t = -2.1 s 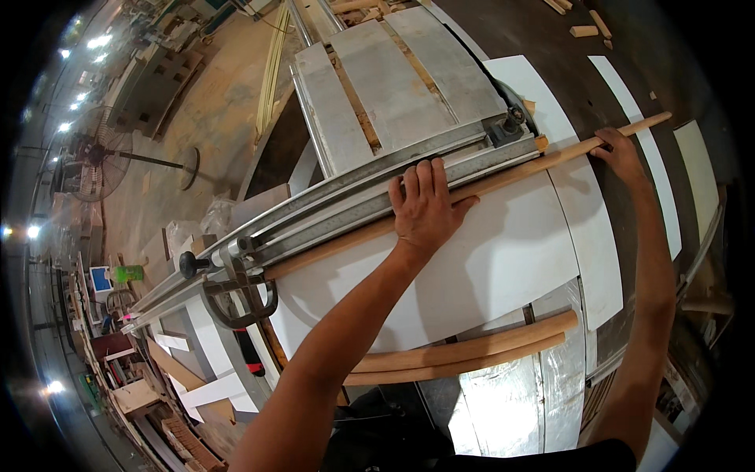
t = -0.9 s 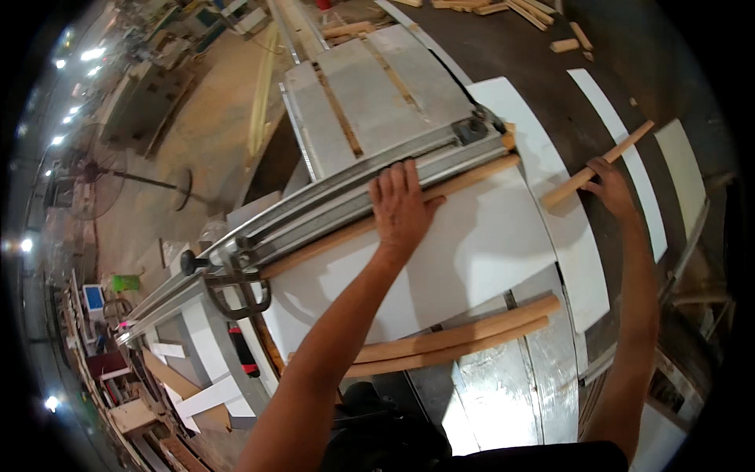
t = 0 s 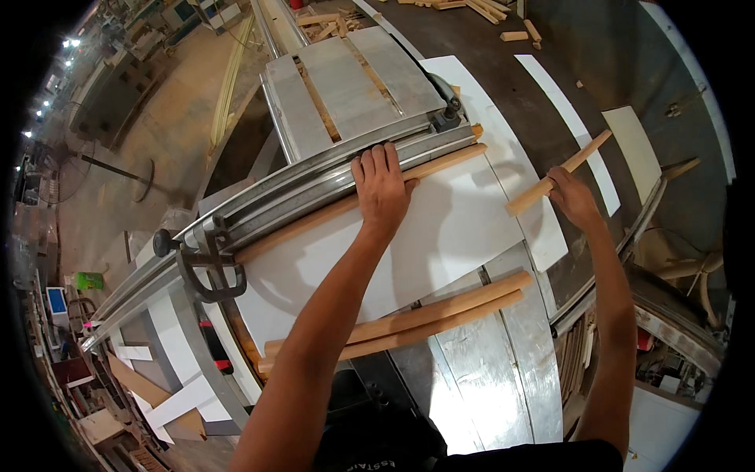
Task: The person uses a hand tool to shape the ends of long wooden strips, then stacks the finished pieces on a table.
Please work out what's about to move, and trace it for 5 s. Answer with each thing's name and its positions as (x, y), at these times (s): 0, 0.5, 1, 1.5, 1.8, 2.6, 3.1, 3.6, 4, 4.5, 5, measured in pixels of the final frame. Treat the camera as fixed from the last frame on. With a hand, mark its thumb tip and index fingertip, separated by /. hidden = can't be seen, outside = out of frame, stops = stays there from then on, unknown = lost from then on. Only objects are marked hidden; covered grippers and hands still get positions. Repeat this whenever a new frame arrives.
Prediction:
rounded wooden strip: (360, 198) (356, 204) (393, 291) (393, 304) stops
rounded wooden strip: (564, 170) (579, 183) (550, 201) (542, 303) (504, 296) (427, 242) (505, 361) (508, 408) (507, 403) (510, 420) (632, 295)
sliding saw table with metal fence: (333, 182) (320, 187) (315, 183) stops
left hand: (416, 182)/(391, 146) (385, 232)/(366, 192) (421, 337)/(403, 285) (472, 430)/(499, 390) (425, 400)/(454, 365) (305, 321)/(314, 296) outside outside outside outside (252, 286)/(214, 277)
right hand: (552, 193)/(550, 175) (579, 200)/(582, 171) (547, 222)/(554, 188) (532, 286)/(540, 247) (507, 283)/(513, 245) (415, 260)/(422, 229) (509, 304)/(521, 261) (508, 332)/(526, 294) (503, 327)/(518, 291) (517, 338)/(535, 305) unknown

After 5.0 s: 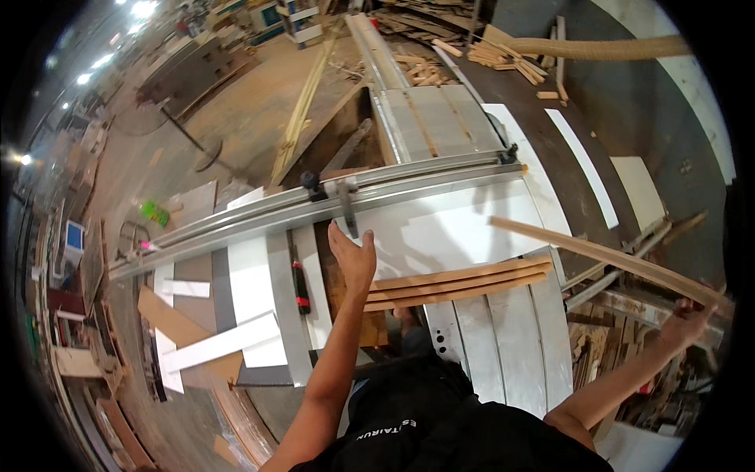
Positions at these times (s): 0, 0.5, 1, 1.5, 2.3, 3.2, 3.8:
rounded wooden strip: (619, 261) (482, 234) (430, 229) (426, 206) (427, 200) stops
metal flip stop: (348, 209) (343, 169) (339, 154) stops
left hand: (369, 232)/(334, 221) (372, 158)/(339, 134) (411, 245)/(401, 231) (403, 214)/(394, 180) (399, 211)/(389, 182) unknown
right hand: (711, 303)/(707, 281) (567, 229)/(553, 238) (497, 202)/(500, 215) (491, 190)/(504, 195) (488, 185)/(495, 188) (489, 181)/(500, 186) (484, 180)/(491, 185)

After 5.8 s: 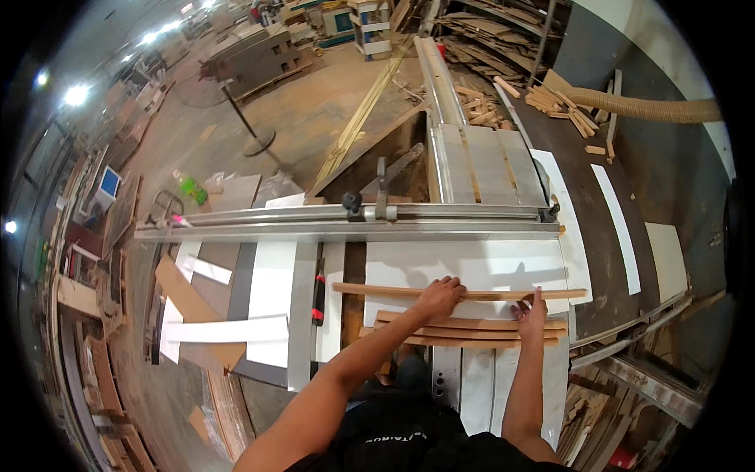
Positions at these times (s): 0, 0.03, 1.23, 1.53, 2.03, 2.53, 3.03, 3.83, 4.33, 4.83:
rounded wooden strip: (462, 295) (468, 296) (498, 263) (497, 259) (494, 248) (484, 247) (489, 246) stops
metal flip stop: (382, 186) (382, 186) (376, 220) (378, 238) stops
sliding saw table with metal fence: (454, 221) (454, 221) (454, 221) (454, 221) (454, 221) (454, 221) (455, 221) (480, 218) stops
left hand: (461, 298)/(464, 291) (465, 300)/(467, 293) (384, 256)/(373, 244) (398, 278)/(376, 261) (459, 254)/(455, 219) (447, 245)/(456, 221) (480, 255)/(468, 221) (474, 249)/(466, 217) stops
right hand: (541, 287)/(537, 287) (543, 288)/(536, 286) (466, 271)/(465, 258) (481, 260)/(483, 246) (519, 247)/(530, 249) (510, 245)/(520, 246) (504, 247)/(517, 246) (526, 237)/(536, 244) stops

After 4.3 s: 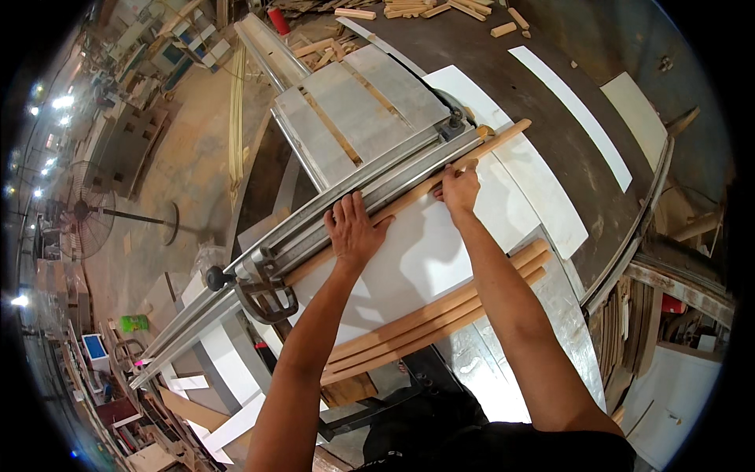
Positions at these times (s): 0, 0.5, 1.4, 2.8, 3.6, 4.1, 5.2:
rounded wooden strip: (439, 307) (439, 307) (439, 307) (439, 307) (493, 344) (530, 398) (536, 414)
rounded wooden strip: (410, 197) (408, 199) (391, 203) (420, 229) (481, 318) (521, 372) (532, 396)
rounded wooden strip: (441, 320) (441, 320) (441, 320) (441, 320) (496, 358) (531, 408) (539, 422)
rounded wooden strip: (440, 333) (440, 333) (440, 333) (440, 333) (495, 369) (527, 418) (538, 430)
sliding saw table with metal fence: (366, 194) (367, 193) (359, 189) (359, 206) (358, 209) (349, 190) (349, 190)
left hand: (390, 220)/(358, 194) (390, 219)/(358, 194) (388, 215)/(358, 195) (423, 290)/(395, 250) (476, 394)/(464, 366) (512, 436)/(518, 417) (493, 457)/(492, 440)
right hand: (448, 167)/(469, 162) (447, 168)/(462, 166) (444, 164)/(458, 163) (528, 354)/(550, 343) (508, 379)/(522, 369) (481, 465)/(487, 456) (498, 471)/(493, 466)

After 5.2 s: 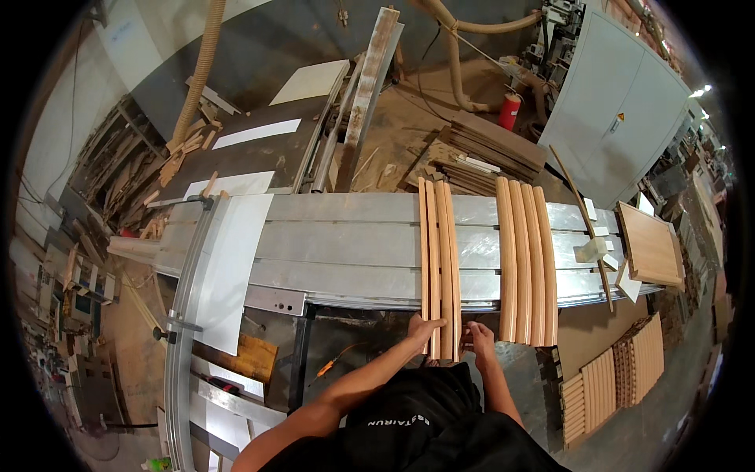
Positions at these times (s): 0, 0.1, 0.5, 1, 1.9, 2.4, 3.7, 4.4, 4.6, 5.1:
rounded wooden strip: (434, 265) (435, 265) (435, 266) (438, 269) (479, 261) (481, 259) (498, 245) hidden hidden hidden
rounded wooden strip: (425, 265) (425, 265) (423, 265) (432, 267) (471, 261) (473, 258) (490, 245) hidden hidden hidden
rounded wooden strip: (446, 265) (448, 265) (447, 268) (452, 269) (492, 262) (494, 260) (508, 247) hidden hidden hidden
rounded wooden strip: (455, 269) (457, 269) (457, 269) (458, 271) (498, 263) (500, 261) (514, 247) hidden hidden hidden
left hand: (444, 320)/(434, 315) (441, 314)/(429, 317) (417, 309)/(420, 320) (438, 270)/(429, 259) (478, 272)/(471, 254) (480, 267)/(479, 246) (375, 394)/(374, 399) (382, 464)/(389, 464) outside outside
right hand: (473, 323)/(466, 326) (471, 329)/(465, 332) (465, 339)/(456, 349) (468, 349)/(455, 351) (513, 343)/(502, 326) (521, 336)/(510, 321) (494, 351)/(485, 361) (393, 368)/(399, 364) (374, 404)/(380, 397) (351, 462)/(345, 459)

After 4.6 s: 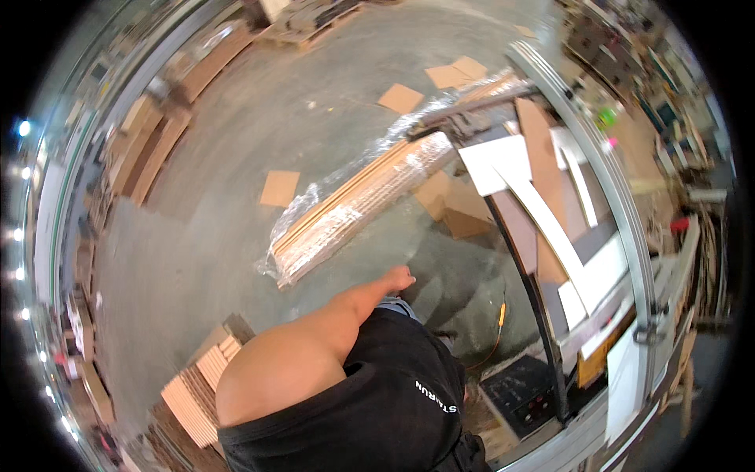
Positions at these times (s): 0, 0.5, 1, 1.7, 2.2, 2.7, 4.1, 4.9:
long wooden strip: (372, 179) (372, 179) (372, 179) (372, 179) (353, 208) (358, 205) (362, 227) (299, 180)
left hand: (415, 281)/(407, 281) (362, 267)/(357, 273) (348, 249)/(346, 254) (309, 242)/(305, 236) (304, 249)/(292, 245) (295, 254)/(287, 254) (253, 393)/(244, 391) (274, 320)/(269, 310)
right hand: (475, 372)/(469, 372) (464, 298)/(468, 293) (478, 307)/(476, 294) (433, 342)/(435, 354) (435, 346)/(443, 356) (444, 362)/(448, 374) (334, 248)/(336, 256) (270, 220)/(268, 225)

